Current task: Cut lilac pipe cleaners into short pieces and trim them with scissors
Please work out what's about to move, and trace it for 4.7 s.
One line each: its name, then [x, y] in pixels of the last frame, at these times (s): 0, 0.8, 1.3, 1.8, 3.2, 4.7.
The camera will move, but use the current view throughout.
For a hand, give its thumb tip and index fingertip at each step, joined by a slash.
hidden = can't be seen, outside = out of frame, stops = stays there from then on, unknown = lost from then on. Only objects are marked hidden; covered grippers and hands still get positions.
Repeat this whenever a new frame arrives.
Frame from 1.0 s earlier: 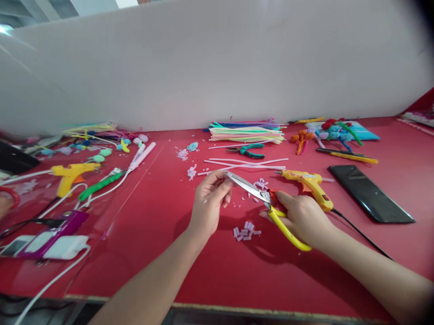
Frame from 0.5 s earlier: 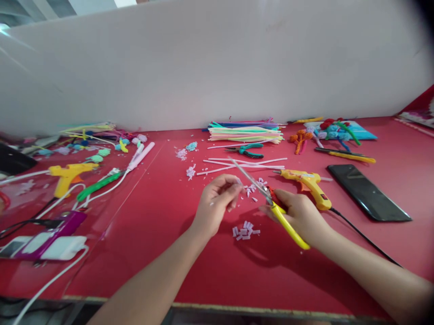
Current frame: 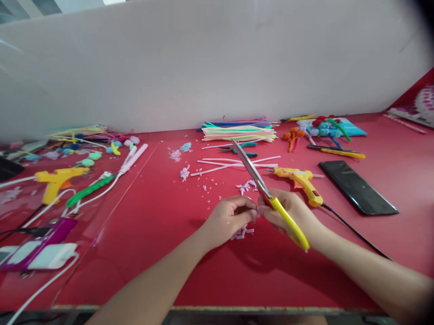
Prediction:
yellow-handled scissors: [269, 196] [260, 199] [258, 200] [258, 200] [265, 198] [260, 199]
short lilac pipe cleaner piece: [258, 210] [218, 174] [216, 175] [216, 174] [246, 195] [217, 175]
left hand: [258, 213]/[257, 217] [223, 184]/[225, 184] [220, 183]/[221, 181] [221, 182]/[221, 180] [247, 199]/[247, 201] [221, 182]/[222, 183]

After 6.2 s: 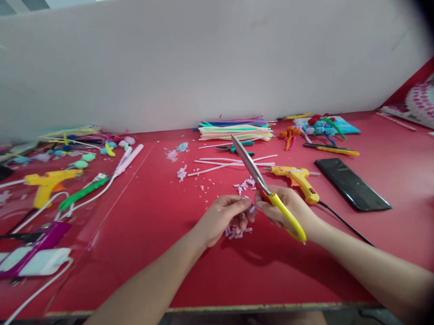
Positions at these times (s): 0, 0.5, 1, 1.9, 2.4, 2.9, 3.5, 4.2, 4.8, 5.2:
yellow-handled scissors: [267, 191] [269, 183] [270, 178] [261, 202] [259, 204] [259, 199] [256, 199] stops
short lilac pipe cleaner piece: [253, 208] [260, 195] [262, 187] hidden hidden hidden hidden hidden hidden hidden
short lilac pipe cleaner piece: hidden hidden hidden [249, 211] [251, 211] [218, 178] [216, 175] stops
left hand: [251, 202]/[254, 214] [242, 199]/[242, 204] [228, 202]/[233, 204] [246, 214]/[247, 215] [252, 215]/[253, 214] [220, 182]/[220, 180] [216, 183]/[218, 180] stops
right hand: [259, 207]/[261, 209] [263, 197]/[266, 199] [263, 187]/[272, 193] [257, 213]/[264, 215] [257, 215]/[263, 216] [257, 207]/[269, 203] [255, 208]/[268, 204] [255, 208]/[267, 206] stops

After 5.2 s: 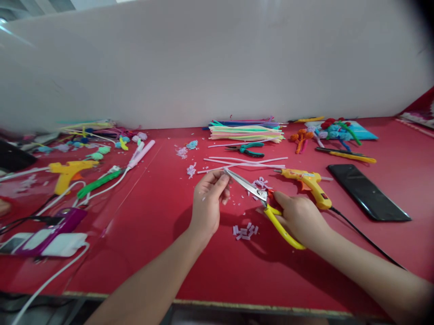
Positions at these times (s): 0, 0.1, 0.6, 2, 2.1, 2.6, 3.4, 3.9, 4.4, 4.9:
yellow-handled scissors: [265, 200] [268, 200] [277, 194] [265, 199] [265, 199] [265, 200] [280, 196] [271, 199] [263, 199] [263, 200]
short lilac pipe cleaner piece: [227, 171] [234, 178] [264, 209] [227, 172] [227, 172] [227, 172] [263, 209] [244, 187] [226, 173] [226, 173]
left hand: [228, 178]/[229, 178] [235, 181]/[236, 182] [266, 212]/[265, 216] [229, 179]/[229, 178] [229, 178]/[229, 178] [229, 178]/[229, 177] [264, 209]/[264, 215] [247, 191]/[246, 192] [229, 179]/[229, 180] [229, 180]/[229, 180]

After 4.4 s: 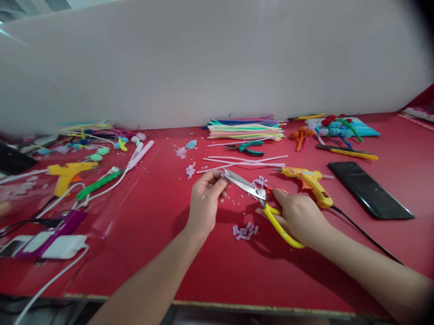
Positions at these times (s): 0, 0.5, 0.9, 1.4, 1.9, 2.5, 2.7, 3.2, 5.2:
yellow-handled scissors: [263, 199] [263, 199] [263, 200] [277, 190] [276, 194] [265, 197] [265, 198] [266, 198] hidden
short lilac pipe cleaner piece: [224, 173] [224, 173] [223, 172] [255, 194] [263, 207] [226, 173] [225, 173] [225, 173] hidden
left hand: [228, 179]/[228, 180] [227, 180]/[227, 180] [227, 179]/[227, 180] [255, 197]/[257, 199] [266, 210]/[266, 214] [229, 179]/[229, 179] [229, 179]/[229, 180] [228, 179]/[228, 179] [226, 192]/[231, 194]

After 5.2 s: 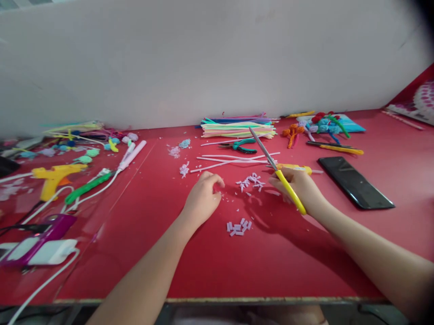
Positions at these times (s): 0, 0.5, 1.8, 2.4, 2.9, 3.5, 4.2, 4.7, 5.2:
yellow-handled scissors: hidden [270, 178] [261, 203] [257, 195] [257, 196] [259, 196] [267, 193] [260, 196] [259, 195]
short lilac pipe cleaner piece: hidden [243, 219] [251, 206] [218, 174] [216, 172] [219, 174] [254, 206] [224, 175] [217, 173]
left hand: [219, 190]/[224, 192] [241, 218]/[242, 219] [250, 208]/[253, 209] [220, 179]/[220, 178] [220, 179]/[221, 178] [223, 179]/[223, 179] [254, 208]/[255, 211] [225, 180]/[224, 177] [221, 178]/[220, 176]

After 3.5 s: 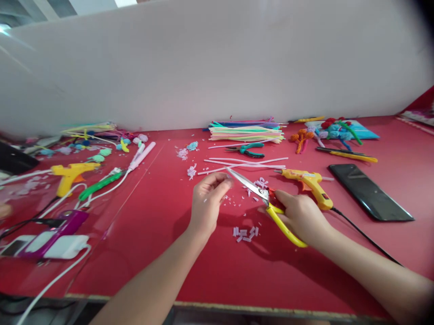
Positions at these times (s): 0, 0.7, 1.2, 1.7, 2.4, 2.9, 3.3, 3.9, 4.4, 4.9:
yellow-handled scissors: [267, 200] [276, 198] [269, 200] [268, 200] [268, 200] [267, 200] [266, 200] [268, 199] [269, 206] [268, 208]
short lilac pipe cleaner piece: [229, 177] [263, 211] [233, 178] [227, 176] [228, 175] [226, 175] [227, 175] [245, 188] [262, 211] [263, 212]
left hand: [232, 183]/[232, 182] [264, 213]/[264, 216] [235, 184]/[233, 181] [231, 181]/[230, 179] [231, 181]/[230, 177] [229, 181]/[229, 179] [230, 181]/[230, 178] [244, 193]/[245, 194] [259, 218]/[262, 222] [257, 217]/[263, 218]
right hand: [266, 208]/[279, 210] [271, 212]/[273, 214] [265, 210]/[278, 211] [268, 209]/[281, 208] [267, 210]/[281, 210] [268, 210]/[283, 210] [266, 211]/[282, 210] [264, 209]/[278, 210] [269, 214]/[273, 216] [268, 215]/[274, 219]

